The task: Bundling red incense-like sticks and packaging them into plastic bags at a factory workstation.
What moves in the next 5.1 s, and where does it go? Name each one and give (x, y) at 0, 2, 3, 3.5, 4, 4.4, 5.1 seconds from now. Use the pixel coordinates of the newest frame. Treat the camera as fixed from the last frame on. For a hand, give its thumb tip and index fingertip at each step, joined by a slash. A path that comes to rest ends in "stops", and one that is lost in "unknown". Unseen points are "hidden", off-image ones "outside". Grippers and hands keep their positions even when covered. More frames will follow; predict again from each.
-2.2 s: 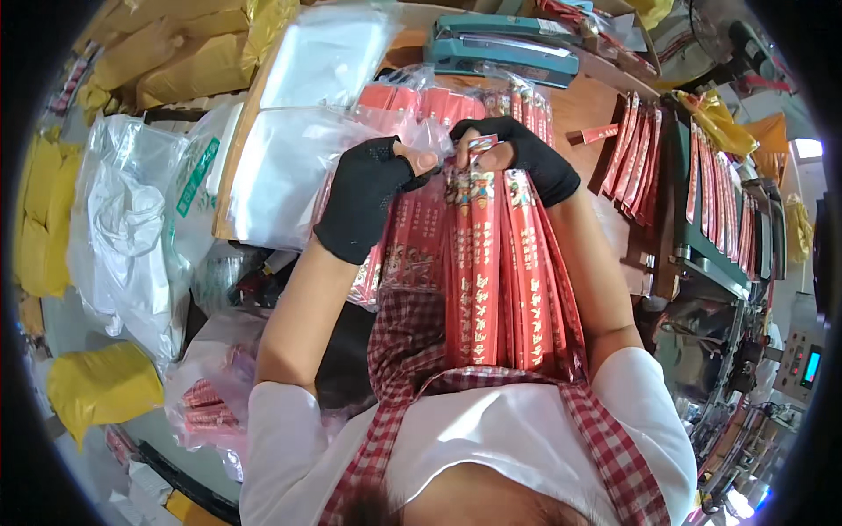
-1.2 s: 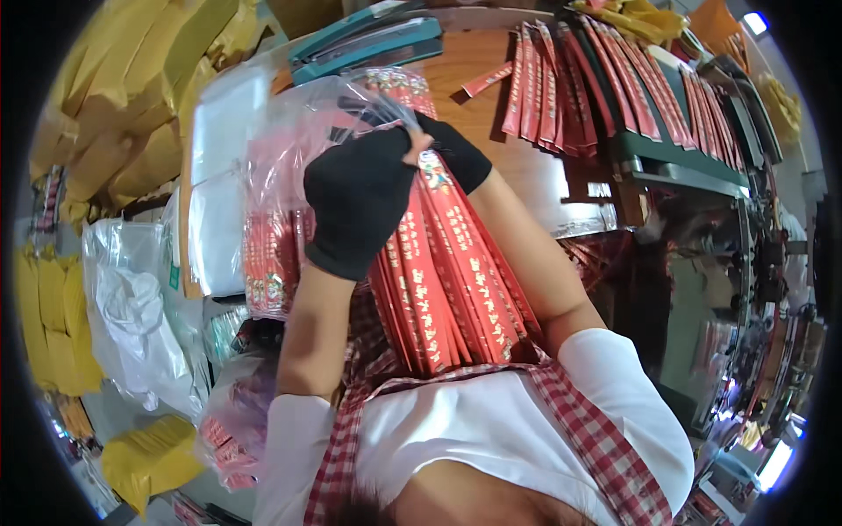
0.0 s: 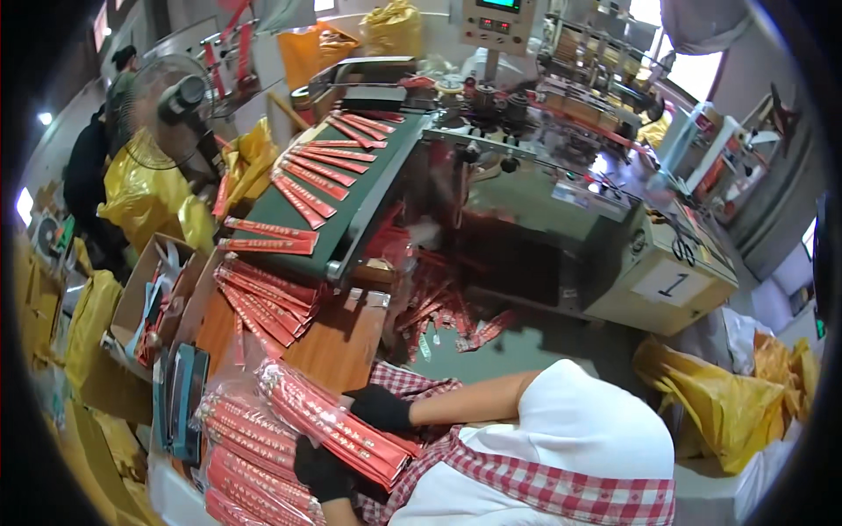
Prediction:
bundle of red stick packets: (335, 423) (310, 365) (273, 384) (224, 455) outside (256, 452) (228, 440)
clear plastic bag: (296, 401) (308, 362) (277, 387) (202, 440) outside (244, 444) (228, 440)
left hand: (313, 442)/(310, 436) (347, 435)/(321, 440) (265, 425)/(256, 418) (129, 470)/(134, 467) outside (225, 454)/(228, 443) (215, 456)/(220, 445)
right hand: (363, 419)/(351, 407) (529, 305)/(528, 309) (316, 379)/(309, 370) (151, 410)/(88, 382) outside (150, 335)/(152, 312) (171, 349)/(161, 331)

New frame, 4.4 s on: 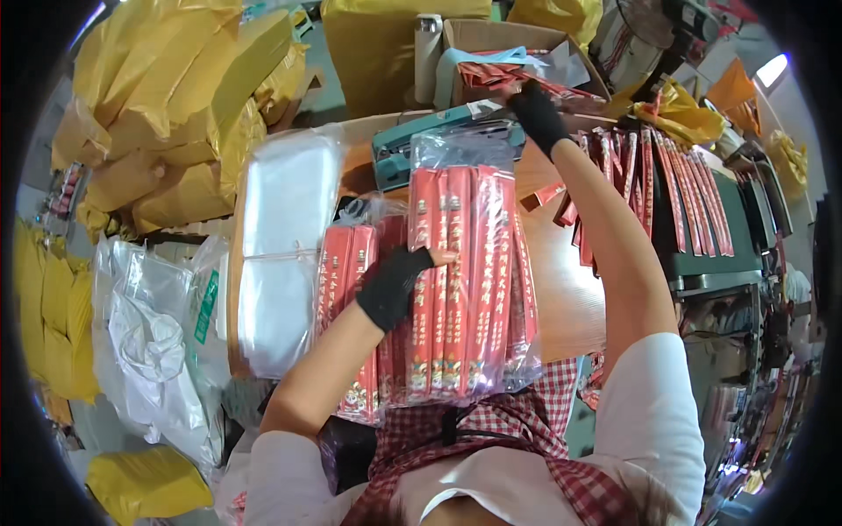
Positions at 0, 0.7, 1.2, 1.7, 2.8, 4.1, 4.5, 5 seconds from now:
bundle of red stick packets: (460, 283) (438, 246) (431, 265) (366, 299) stops
clear plastic bag: (460, 263) (438, 246) (431, 259) (366, 299) stops
filled bag of red packets: (522, 302) (522, 302) (522, 302) (556, 357) (598, 386) (476, 261) (473, 229) (473, 229)
second bundle of red stick packets: (612, 184) (612, 184) (612, 184) (612, 184) (612, 184) (612, 184) (597, 197) (583, 212)
left hand: (446, 254)/(451, 245) (419, 234)/(425, 226) (417, 264)/(412, 242) (475, 394)/(472, 346) (516, 331)/(505, 287) (448, 212)/(424, 203) (600, 182)/(548, 168) (608, 160)/(589, 169)
right hand: (499, 81)/(520, 72) (491, 112)/(505, 92) (510, 242)/(534, 195) (540, 364)/(545, 347) (566, 221)/(577, 193) (536, 185)/(560, 161) (627, 252)/(623, 251) (594, 182)/(603, 182)

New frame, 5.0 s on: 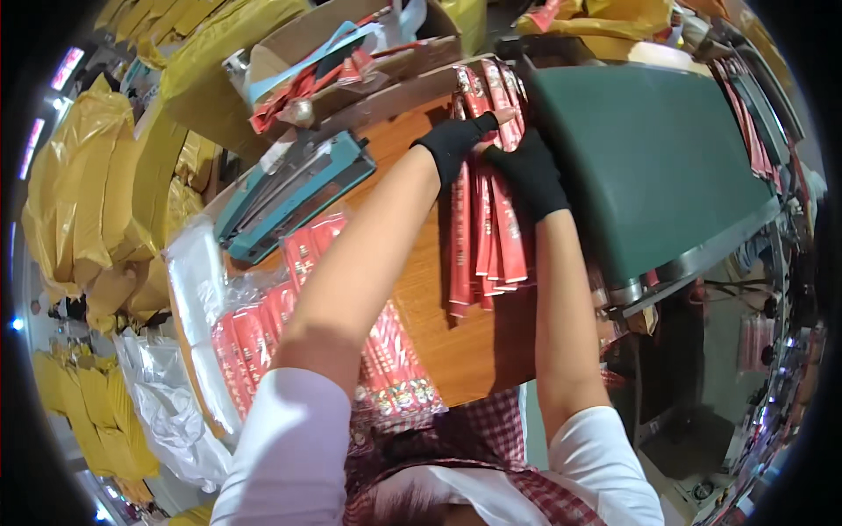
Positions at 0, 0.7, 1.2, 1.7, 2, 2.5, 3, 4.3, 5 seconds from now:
second bundle of red stick packets: (487, 197) (468, 325) (530, 272) (381, 454) (361, 495) (325, 514) (330, 485) (412, 464) (430, 444)
second clear plastic bag: hidden hidden hidden hidden hidden hidden (222, 374) (278, 398) (354, 354)
left hand: (498, 117)/(488, 132) (461, 408)/(352, 265) (480, 460)/(351, 357) (310, 441)/(307, 388) (278, 458)/(288, 435) (267, 486)/(262, 467) (255, 410)/(252, 414) (241, 377)/(238, 375) (433, 433)/(430, 424)
right hand: (481, 157)/(508, 145) (460, 427)/(471, 269) (515, 332)/(517, 294) (320, 390)/(306, 308) (270, 458)/(261, 408) (282, 478)/(274, 452) (279, 444)/(276, 425) (396, 387)/(362, 369) (440, 401)/(428, 400)

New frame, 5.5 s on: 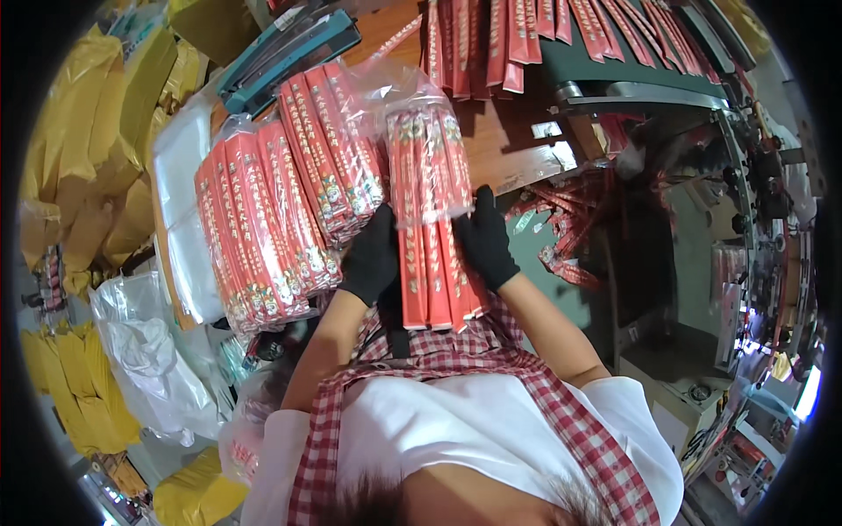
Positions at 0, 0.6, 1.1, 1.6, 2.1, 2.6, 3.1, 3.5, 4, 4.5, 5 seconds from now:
second bundle of red stick packets: (432, 217) (459, 205) (378, 249) (327, 180) (328, 109) (328, 101) (329, 133) (552, 62) hidden hidden hidden
second clear plastic bag: (418, 145) (432, 223) (403, 214) (306, 142) (324, 106) (328, 101) (329, 133) (552, 62) hidden hidden hidden
teal heat sealer: (287, 59) (287, 59) (287, 59) (287, 59) (280, 51) (280, 46) (314, 12) (314, 12) hidden hidden hidden
narrow red paper strip: hidden hidden hidden hidden hidden hidden hidden (687, 164) (743, 381) outside outside
left hand: (396, 237)/(390, 210) (315, 235)/(311, 222) (356, 165)/(379, 137) (321, 152)/(319, 127) (293, 80)/(305, 80) (288, 91)/(301, 91) (278, 152)/(237, 116) (608, 278)/(597, 239) (765, 359)/(740, 355) outside outside
right hand: (464, 216)/(478, 193) (505, 226)/(528, 209) (475, 192)/(487, 167) outside (333, 1)/outside (324, 18)/outside (674, 217)/(677, 219) (695, 175)/(694, 169) (731, 416)/(727, 411) outside outside

